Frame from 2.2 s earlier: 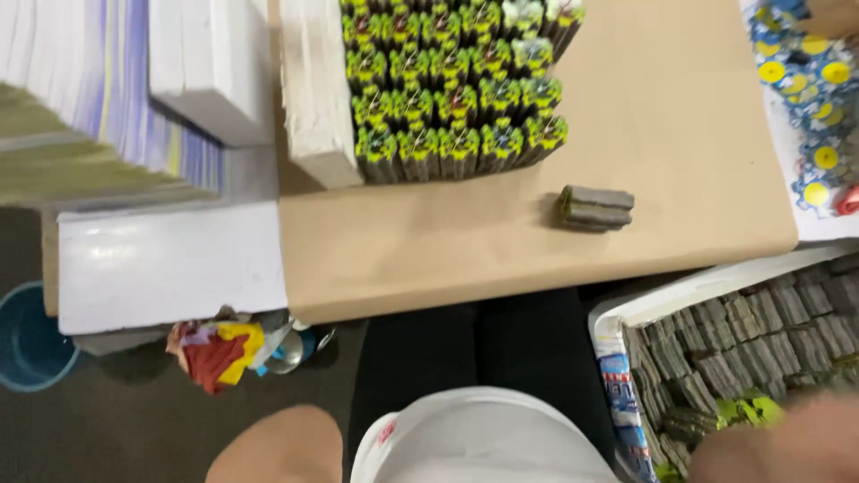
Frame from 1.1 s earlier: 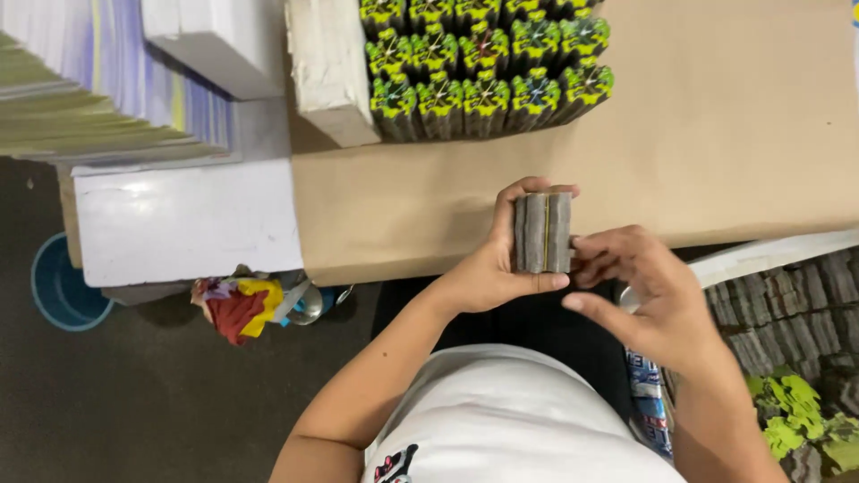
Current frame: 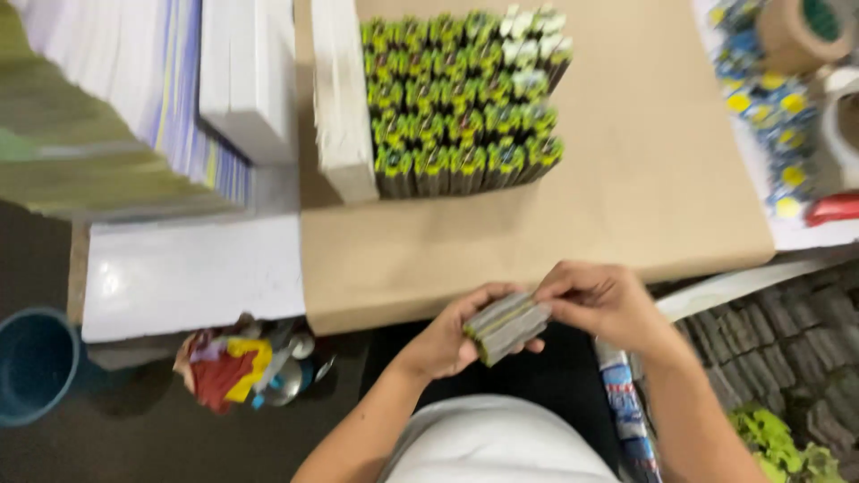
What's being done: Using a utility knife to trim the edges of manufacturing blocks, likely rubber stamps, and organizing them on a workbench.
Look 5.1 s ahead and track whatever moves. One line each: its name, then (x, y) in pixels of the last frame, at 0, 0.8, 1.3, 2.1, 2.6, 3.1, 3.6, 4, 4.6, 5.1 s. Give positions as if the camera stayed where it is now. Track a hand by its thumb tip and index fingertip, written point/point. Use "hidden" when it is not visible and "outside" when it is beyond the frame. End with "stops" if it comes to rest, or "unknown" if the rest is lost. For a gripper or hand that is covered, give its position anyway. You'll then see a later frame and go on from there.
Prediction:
banded gray stack of green die-cut pieces: (507, 326) (489, 322) (509, 354) (506, 354) (512, 350) (508, 335) (508, 333) (514, 333) (534, 253) (537, 255)
red utility knife: (838, 208) (838, 208) (838, 208) (838, 208) (838, 208) (838, 208) (838, 208) (838, 208) (838, 208) outside
left hand: (467, 350)/(527, 288) (475, 341)/(504, 289) (469, 369)/(532, 323) (484, 379)/(527, 320) (488, 373)/(529, 317) (473, 340)/(520, 301) (474, 345)/(518, 297) (501, 376)/(525, 288) (545, 293)/(547, 222) (541, 288)/(546, 219)
right hand: (550, 303)/(544, 297) (567, 276)/(560, 271) (548, 344)/(551, 336) (545, 338)/(541, 332) (552, 339)/(555, 326) (548, 320)/(551, 319) (546, 321)/(551, 313) (558, 312)/(552, 301) outside (858, 219)/outside

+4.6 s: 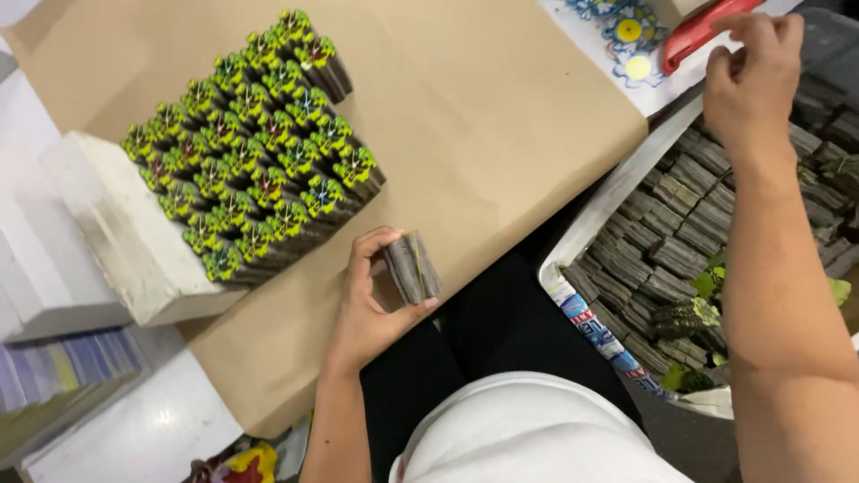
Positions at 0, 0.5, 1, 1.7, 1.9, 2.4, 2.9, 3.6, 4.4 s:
banded gray stack of green die-cut pieces: (411, 270) (420, 265) (425, 242) (427, 232) (424, 235) (427, 231) (425, 234) (417, 239) (427, 239)
red utility knife: (707, 26) (741, 32) (755, 85) (521, 183) (525, 193) (520, 197) (516, 192) (504, 189) (492, 191)
left hand: (438, 306)/(400, 240) (437, 297)/(402, 233) (442, 275)/(406, 210) (446, 266)/(406, 200) (445, 267)/(405, 203) (449, 265)/(407, 200) (448, 267)/(408, 196) (426, 265)/(413, 204) (434, 275)/(432, 213)
right hand: (724, 62)/(723, 47) (726, 46)/(773, 6) (781, 112)/(728, 116) (535, 191)/(541, 227) (550, 199)/(535, 227) (527, 196)/(523, 214) (525, 195)/(513, 210) (513, 203)/(509, 175) (495, 197)/(504, 177)

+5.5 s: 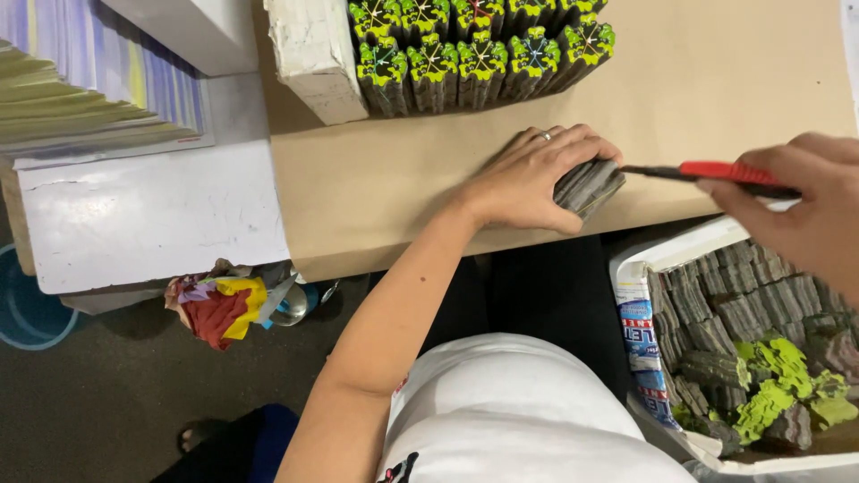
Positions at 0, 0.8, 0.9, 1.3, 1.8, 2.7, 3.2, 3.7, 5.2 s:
red utility knife: (711, 176) (695, 192) (705, 172) (698, 185) (693, 190) (699, 185) (703, 176) (711, 173) (715, 167)

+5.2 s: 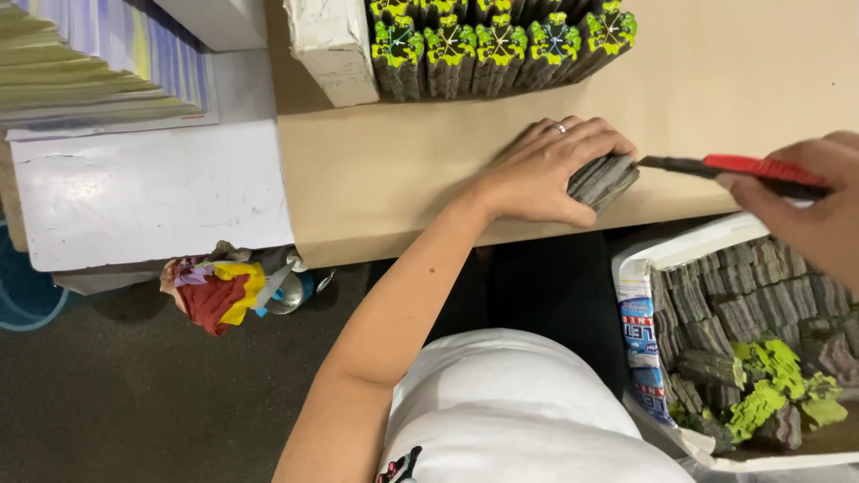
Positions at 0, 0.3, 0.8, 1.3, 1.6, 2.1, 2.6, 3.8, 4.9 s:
red utility knife: (730, 170) (716, 193) (710, 192) (706, 191) (711, 180) (715, 187) (707, 192) (723, 186) (718, 200)
right hand: (726, 189)/(763, 183) (724, 194)/(762, 188) (718, 195)/(753, 191) (717, 197)/(749, 190) (715, 192)/(749, 186) (720, 190)/(758, 182) (718, 192)/(751, 186) (726, 199)/(759, 194) (731, 204)/(766, 207)

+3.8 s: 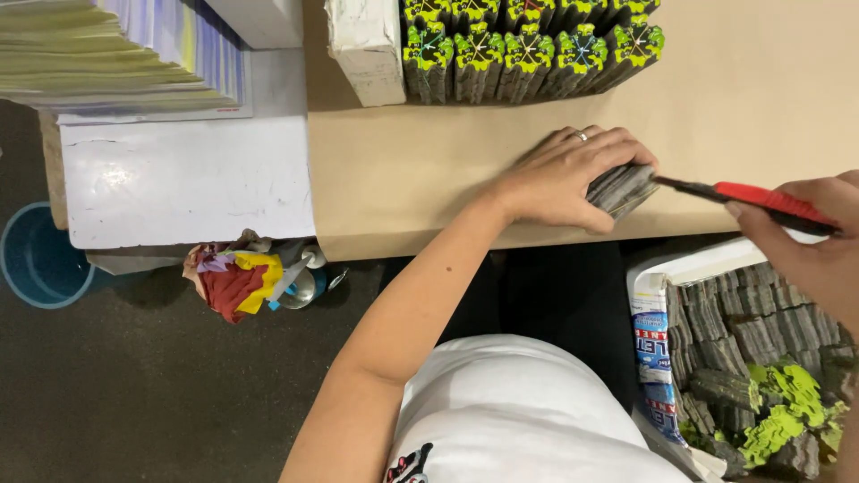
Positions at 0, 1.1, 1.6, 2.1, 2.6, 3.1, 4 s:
red utility knife: (741, 199) (736, 211) (707, 224) (715, 219) (705, 228) (705, 224) (714, 219)
right hand: (744, 211)/(778, 208) (749, 216)/(785, 219) (719, 239)/(748, 230) (726, 244)/(750, 234) (723, 240)/(750, 233) (723, 236)/(746, 229) (726, 226)/(752, 230)

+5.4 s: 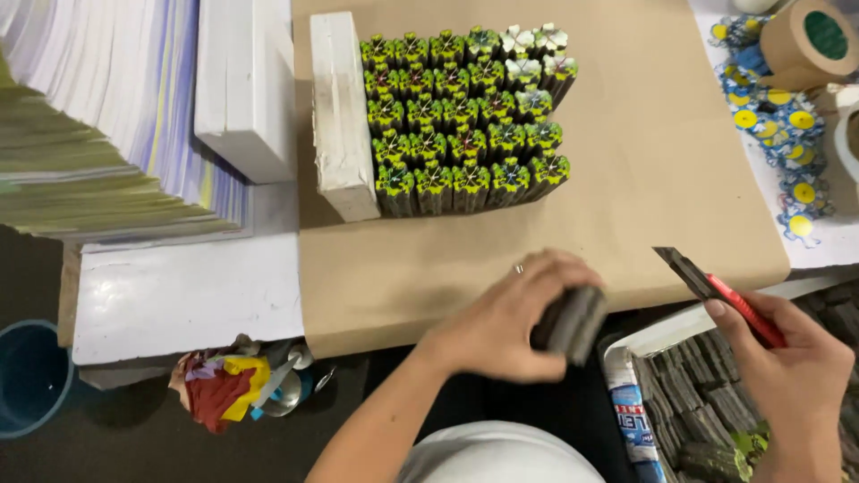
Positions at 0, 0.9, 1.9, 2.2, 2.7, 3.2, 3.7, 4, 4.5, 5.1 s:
banded gray stack of green die-cut pieces: (570, 323) (539, 261) (542, 263) (542, 262) (543, 261) (542, 262) (540, 261) (541, 259) (540, 263) (568, 394)
red utility knife: (719, 295) (621, 253) (639, 240) (632, 246) (628, 249) (638, 241) (633, 240) (629, 246) (679, 230) (665, 211)
left hand: (560, 362)/(596, 283) (532, 291)/(558, 232) (534, 291)/(556, 233) (535, 292)/(556, 231) (535, 290)/(555, 231) (534, 289)/(549, 233) (532, 288)/(545, 231) (532, 287)/(543, 230) (533, 292)/(553, 235) (546, 434)/(575, 355)
right hand: (722, 305)/(740, 300) (622, 255)/(647, 238) (643, 250)/(659, 237) (637, 246)/(657, 231) (634, 248)/(651, 233) (637, 244)/(655, 236) (629, 244)/(650, 229) (629, 247)/(651, 232) (675, 241)/(702, 240) (660, 234)/(680, 211)

